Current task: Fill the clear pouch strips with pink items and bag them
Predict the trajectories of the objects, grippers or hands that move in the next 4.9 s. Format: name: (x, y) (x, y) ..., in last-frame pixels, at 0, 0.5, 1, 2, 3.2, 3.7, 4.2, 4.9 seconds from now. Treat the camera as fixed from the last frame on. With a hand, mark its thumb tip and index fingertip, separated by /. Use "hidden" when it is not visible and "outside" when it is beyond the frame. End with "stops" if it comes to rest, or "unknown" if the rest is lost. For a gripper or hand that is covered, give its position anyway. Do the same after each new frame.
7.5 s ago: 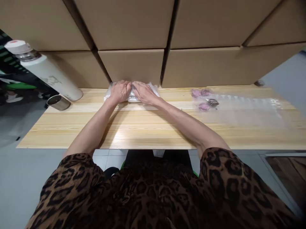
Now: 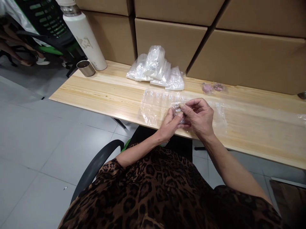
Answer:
clear pouch strip with printed marks: (183, 111) (183, 111) (183, 111) (183, 111) (190, 113) (198, 113) (188, 111) (193, 114)
small pink item in wrapper: (180, 119) (180, 121) (203, 120) (199, 121) (181, 104) (180, 103) (183, 106) hidden
small dark metallic item in wrapper: (179, 111) (180, 114) (204, 115) (197, 128) (182, 99) (181, 98) hidden hidden
left hand: (186, 109)/(182, 109) (182, 112)/(181, 113) (193, 128)/(189, 112) (196, 125)/(194, 121) (158, 106)/(150, 105) (172, 98)/(165, 103) (179, 98)/(177, 91) (192, 99)/(189, 98)
right hand: (180, 103)/(187, 106) (185, 115)/(184, 112) (206, 117)/(205, 116) (199, 127)/(197, 122) (178, 97)/(186, 103) (175, 96)/(182, 100) (177, 95)/(183, 99) (208, 90)/(206, 92)

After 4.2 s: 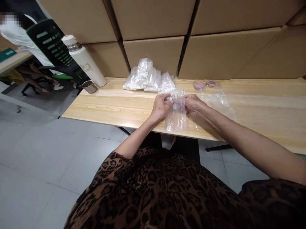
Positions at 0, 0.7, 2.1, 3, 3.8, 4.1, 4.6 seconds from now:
clear pouch strip with printed marks: (184, 111) (188, 113) (194, 103) (193, 109) (184, 104) (168, 85) (184, 105)
left hand: (173, 100)/(170, 94) (183, 99)/(181, 99) (192, 102)/(191, 99) (195, 102)/(195, 102) (176, 89)/(180, 90) (159, 82)/(162, 79) (183, 102)/(180, 100)
right hand: (170, 97)/(177, 100) (194, 89)/(195, 91) (191, 109)/(193, 96) (197, 112)/(192, 105) (187, 119)/(188, 117) (191, 118)/(189, 114) (189, 103)/(181, 103)

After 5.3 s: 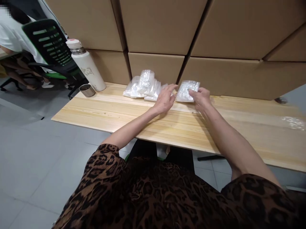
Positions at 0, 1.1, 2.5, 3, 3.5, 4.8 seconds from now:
clear pouch strip with printed marks: (187, 91) (179, 94) stops
clear pouch strip: (263, 130) (263, 130) (220, 130) (205, 127) stops
pair of wrapped pink items: (201, 98) (201, 98) (201, 98) (197, 95) (209, 99) (186, 121)
left hand: (175, 95)/(178, 86) (177, 100)/(179, 93) (180, 134)/(182, 129) (177, 137)/(178, 129) (177, 136)/(178, 129) (183, 123)/(182, 114)
right hand: (186, 88)/(191, 90) (205, 102)/(204, 96) (190, 122)/(187, 127) (191, 98)/(197, 92) (202, 97)/(210, 97) (188, 120)/(193, 120)

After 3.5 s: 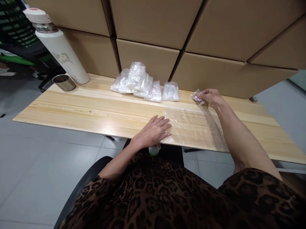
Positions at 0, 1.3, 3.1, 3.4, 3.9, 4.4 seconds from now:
clear pouch strip: (198, 126) (198, 126) (207, 131) (207, 132) (203, 129) (205, 130)
pair of wrapped pink items: (198, 97) (180, 120) (194, 113) (189, 118) (178, 115) (177, 113)
left hand: (170, 135)/(171, 127) (177, 122)/(175, 113) (168, 117)/(164, 118) (168, 112)/(163, 115) (171, 106)/(166, 109) (176, 97)/(179, 109)
right hand: (192, 94)/(200, 95) (183, 119)/(186, 119) (188, 113)/(192, 113) (183, 113)/(193, 118) (174, 110)/(183, 114) (173, 104)/(179, 111)

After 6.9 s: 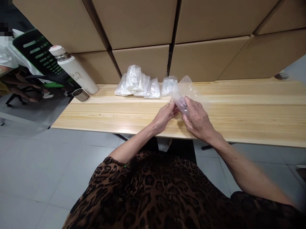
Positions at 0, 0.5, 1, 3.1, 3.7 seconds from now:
clear pouch strip: (184, 99) (186, 112) (180, 98) (168, 115) (173, 116)
left hand: (174, 98)/(182, 102) (182, 102)/(182, 106) (182, 101)/(182, 99) (171, 119)/(169, 110) unknown
right hand: (182, 114)/(179, 96) (184, 112)/(186, 106) (182, 118)/(182, 99) (181, 114)/(173, 108) (177, 119)/(179, 108)

